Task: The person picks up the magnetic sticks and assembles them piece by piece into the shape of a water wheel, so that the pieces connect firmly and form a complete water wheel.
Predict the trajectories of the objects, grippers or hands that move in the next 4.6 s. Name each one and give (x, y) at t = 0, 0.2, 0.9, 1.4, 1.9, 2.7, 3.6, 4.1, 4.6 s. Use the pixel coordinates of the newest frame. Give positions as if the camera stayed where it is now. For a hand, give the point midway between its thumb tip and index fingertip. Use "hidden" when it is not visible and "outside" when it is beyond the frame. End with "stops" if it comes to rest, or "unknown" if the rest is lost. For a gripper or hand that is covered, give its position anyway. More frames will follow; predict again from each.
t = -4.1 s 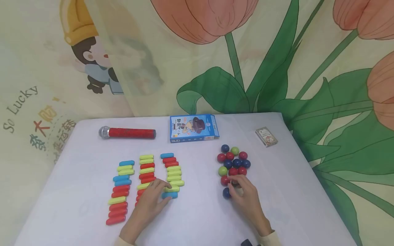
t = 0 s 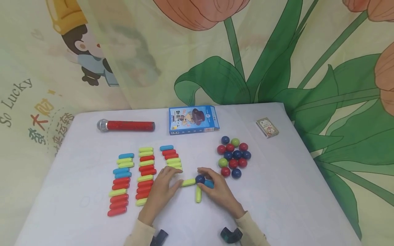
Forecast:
blue magnetic stick: (209, 184) (209, 184) (206, 177) (205, 172) (203, 171) (197, 169) (186, 173) stops
yellow-green magnetic stick: (198, 194) (198, 194) (201, 189) (202, 186) (207, 185) (206, 180) (200, 170) stops
yellow-green magnetic stick: (188, 182) (188, 182) (191, 193) (192, 194) (194, 195) (202, 194) (203, 184) (207, 182) (211, 181)
yellow-green magnetic stick: (175, 170) (175, 170) (183, 180) (183, 181) (183, 184) (188, 192) (197, 196) (200, 194) (201, 193)
yellow-green magnetic stick: (174, 165) (174, 165) (174, 165) (175, 165) (180, 168) (183, 182) (186, 193) (191, 191) (191, 192)
yellow-green magnetic stick: (174, 161) (174, 161) (174, 161) (174, 161) (174, 161) (174, 161) (178, 159) (177, 180) (185, 183)
left hand: (181, 178) (174, 173) (182, 180) (172, 168) (177, 169) (181, 182) (174, 161) (172, 180) (181, 183)

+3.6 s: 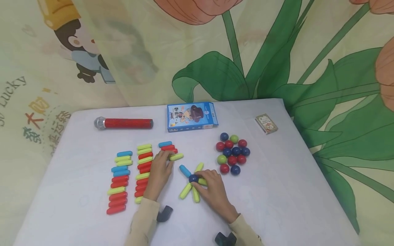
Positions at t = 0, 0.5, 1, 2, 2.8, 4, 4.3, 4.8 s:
dark blue magnetic ball: (193, 179) (198, 177) (196, 177) hidden (191, 175) (191, 177) (189, 174) (187, 175)
blue magnetic stick: (185, 171) (189, 169) (186, 170) (181, 167) hidden hidden (182, 178) (181, 179)
yellow-green magnetic stick: (199, 168) (202, 166) (200, 166) (198, 164) hidden (179, 163) hidden hidden
yellow-green magnetic stick: (203, 182) (206, 180) (210, 178) (207, 176) (202, 170) (197, 163) (196, 163) (193, 162)
yellow-green magnetic stick: (196, 194) (200, 192) (200, 190) (200, 192) (197, 184) (202, 177) (201, 177) (199, 175)
yellow-green magnetic stick: (185, 191) (190, 189) (190, 189) hidden (187, 189) (198, 188) stops
yellow-green magnetic stick: (177, 157) (176, 178) (184, 181) hidden hidden hidden (186, 190) (187, 190)
red magnetic ball: (225, 168) (225, 168) (225, 168) (221, 177) (213, 168) (202, 155) (202, 155) (197, 154)
dark blue magnetic ball: (235, 170) (235, 170) (235, 170) (235, 170) (231, 174) (214, 178) (214, 178) (212, 175)
red magnetic ball: (241, 159) (241, 159) (241, 159) (241, 159) (241, 159) (241, 159) (244, 160) (252, 169)
left hand: (173, 159) (171, 178) (180, 180) (206, 178) (194, 176) (201, 175) (194, 174) (193, 174)
right hand: (192, 180) (196, 178) (203, 173) (218, 177) (228, 174) (221, 169) (219, 162) (213, 163)

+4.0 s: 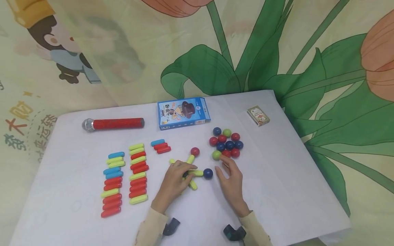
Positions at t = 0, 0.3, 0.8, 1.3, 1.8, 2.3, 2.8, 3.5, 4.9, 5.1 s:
blue magnetic stick: hidden (177, 176) (175, 177) (179, 191) (181, 191) (182, 191) (184, 188) (184, 188) (200, 188) (199, 188)
yellow-green magnetic stick: (172, 161) hidden hidden hidden (166, 176) (171, 179) (176, 181) (174, 182) (189, 197) (188, 197)
yellow-green magnetic stick: (190, 160) (190, 160) (187, 159) (178, 158) (179, 157) (180, 156) (180, 162) (181, 161) (172, 174) (172, 174)
yellow-green magnetic stick: (196, 174) (196, 173) (194, 172) (190, 164) (193, 161) (194, 160) (192, 164) (193, 163) (184, 161) (184, 161)
yellow-green magnetic stick: (193, 184) (191, 183) (191, 182) (194, 173) (198, 171) (197, 172) (197, 172) (198, 172) (197, 163) (196, 163)
yellow-green magnetic stick: hidden (181, 188) (181, 187) (190, 184) (195, 184) (194, 183) (195, 182) (196, 182) (204, 174) (203, 173)
red magnetic ball: (195, 152) (195, 152) (190, 151) (176, 150) (178, 150) (178, 150) (176, 152) (178, 151) (164, 173) (164, 172)
dark blue magnetic ball: (208, 174) (208, 174) (206, 171) (197, 156) (199, 155) (199, 154) (198, 154) (199, 154) (183, 155) (183, 155)
green magnetic ball: (217, 155) (215, 155) (210, 157) (213, 167) (211, 169) (209, 171) (209, 170) (210, 171) (200, 157) (200, 157)
red magnetic ball: (235, 152) (237, 154) (245, 163) (245, 163) (245, 163) (245, 163) (237, 168) (222, 179) (213, 171) (212, 171)
left hand: (195, 172) (189, 171) (187, 171) (186, 171) (198, 172) (193, 170) (184, 176) (183, 176) (204, 174) (203, 175)
right hand: (215, 164) (212, 157) (207, 159) (210, 166) (209, 170) (221, 164) (234, 167) (218, 179) (210, 170) (209, 169)

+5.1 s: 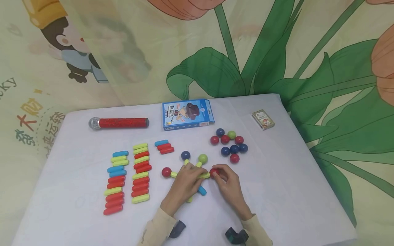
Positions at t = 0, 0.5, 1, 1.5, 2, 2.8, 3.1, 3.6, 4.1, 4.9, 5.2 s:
dark blue magnetic ball: hidden (190, 179) (191, 179) (192, 177) (194, 176) (194, 176) (193, 176) (193, 174) (193, 174) (196, 172) (197, 170)
blue magnetic stick: (201, 190) (199, 188) (200, 188) (204, 183) (205, 174) (207, 173) (205, 173) (205, 173) (205, 171) (204, 164) (202, 159)
yellow-green magnetic stick: (190, 199) (189, 193) (190, 193) (195, 190) (202, 185) (203, 186) (201, 184) (200, 183) (203, 181) hidden hidden
yellow-green magnetic stick: (174, 175) (181, 177) (181, 178) (183, 179) hidden hidden hidden (183, 182) (184, 183) (192, 185) (197, 184)
yellow-green magnetic stick: (187, 162) (188, 166) (188, 166) (186, 164) (179, 164) (179, 165) (179, 167) (180, 170) (180, 173) (184, 174) (187, 175)
yellow-green magnetic stick: (199, 165) (197, 168) (197, 168) (197, 164) (190, 157) (190, 157) (190, 161) (190, 162) (189, 162) (186, 164) (185, 166)
yellow-green magnetic stick: (205, 175) (202, 176) (202, 176) (203, 171) (202, 161) (202, 160) (200, 164) (199, 163) (199, 163) (194, 161) (191, 160)
red magnetic ball: (166, 172) hidden hidden hidden hidden hidden (173, 193) (173, 192) (174, 192) (189, 199) (199, 197)
dark blue magnetic ball: (186, 156) (186, 155) (185, 156) (182, 155) (173, 160) (173, 160) (172, 159) hidden hidden (174, 177) (174, 180)
green magnetic ball: (203, 159) (203, 158) (202, 158) (199, 154) (189, 151) (188, 151) (188, 151) (188, 151) (186, 152) (178, 157) (175, 161)
red magnetic ball: (214, 173) (214, 173) (214, 172) (214, 166) (206, 154) (206, 155) (206, 154) (205, 154) (203, 153) (193, 150) (188, 149)
red magnetic ball: (235, 159) (232, 161) (224, 165) (224, 165) (220, 169) (217, 172) (217, 172) (217, 171) (217, 169) (213, 157) (208, 151)
left hand: (205, 177) (186, 179) (188, 181) (192, 179) (205, 175) (209, 173) (197, 169) (186, 174) (182, 175) (186, 176) (186, 176)
right hand: (211, 171) (228, 163) (222, 167) (222, 166) (219, 171) (216, 172) (222, 170) (203, 186) (201, 182) (200, 173) (201, 169)

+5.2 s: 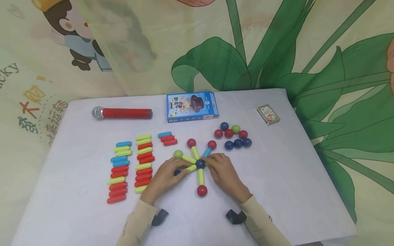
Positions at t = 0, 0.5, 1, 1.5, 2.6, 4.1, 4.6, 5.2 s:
dark blue magnetic ball: (229, 145) (229, 145) (228, 145) (224, 144) (226, 165) (228, 168) stops
red magnetic stick: (171, 143) (170, 142) (172, 142) (172, 142) (173, 142) (184, 143) (183, 148) (186, 149)
left hand: (189, 169) (169, 144) (171, 146) (170, 145) (214, 165) (183, 145) (183, 150) (183, 149)
right hand: (204, 163) (218, 162) (225, 150) (221, 146) (223, 165) (196, 166) stops

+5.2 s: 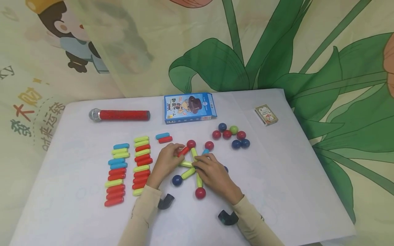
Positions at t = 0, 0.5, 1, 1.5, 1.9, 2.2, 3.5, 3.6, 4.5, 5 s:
dark blue magnetic ball: hidden (198, 166) (199, 169) (202, 172) (201, 172) (197, 172) (202, 169) (202, 169) (202, 173) (202, 173)
blue magnetic stick: (206, 152) (206, 153) (204, 154) (206, 161) (204, 161) (201, 159) (201, 158) (200, 158) (194, 165) (193, 165)
yellow-green magnetic stick: hidden hidden hidden hidden (210, 172) hidden hidden hidden (204, 160) (205, 160)
yellow-green magnetic stick: (199, 181) (199, 180) (202, 183) (207, 185) (206, 185) hidden hidden hidden (209, 184) (209, 184)
yellow-green magnetic stick: (188, 174) (188, 173) (190, 177) (194, 183) (194, 184) (192, 184) (202, 183) (202, 183) hidden hidden
yellow-green magnetic stick: (186, 164) (186, 164) (188, 167) (190, 174) (189, 176) (186, 177) (194, 178) (194, 178) (200, 186) (199, 186)
yellow-green magnetic stick: (194, 152) (194, 154) (195, 156) (195, 163) (194, 164) (190, 165) (191, 165) (191, 165) (190, 177) (190, 177)
red magnetic ball: (201, 193) (200, 193) (204, 195) (212, 199) (212, 198) (210, 198) hidden hidden hidden hidden
dark blue magnetic ball: (177, 180) (177, 180) (180, 185) (186, 194) (185, 196) (186, 197) (202, 197) (202, 197) (217, 197) (216, 197)
green magnetic ball: hidden (175, 162) (175, 166) (177, 176) (176, 178) (173, 180) (184, 188) (184, 188) (197, 201) (196, 202)
red magnetic ball: (191, 144) (191, 145) hidden hidden hidden hidden hidden hidden (177, 181) (177, 181)
red magnetic ball: (209, 146) (209, 146) (208, 147) (210, 149) (207, 149) (203, 149) hidden hidden hidden (184, 156)
dark blue magnetic ball: (226, 169) (226, 170) (227, 169) (225, 167) (223, 165) (222, 164) (221, 154) (221, 154) (206, 149) (206, 149)
red magnetic stick: (183, 151) (183, 153) (182, 157) (182, 166) (180, 169) (177, 170) (181, 170) (181, 170) (187, 191) (186, 191)
red magnetic stick: (165, 139) (167, 140) (195, 143) (199, 149) (198, 151) (192, 152) hidden hidden (181, 170) (181, 167)
blue magnetic stick: (163, 135) (163, 135) (163, 135) (163, 135) (163, 135) (163, 135) (209, 146) (210, 147) (196, 153) (196, 153)
left hand: (181, 151) (166, 140) (194, 142) (198, 149) (196, 152) (191, 152) (210, 145) (210, 147) (197, 152) (183, 142)
right hand: (193, 168) (195, 167) (196, 170) (202, 165) (205, 159) (195, 175) (201, 171) (201, 172) (206, 156) (208, 158)

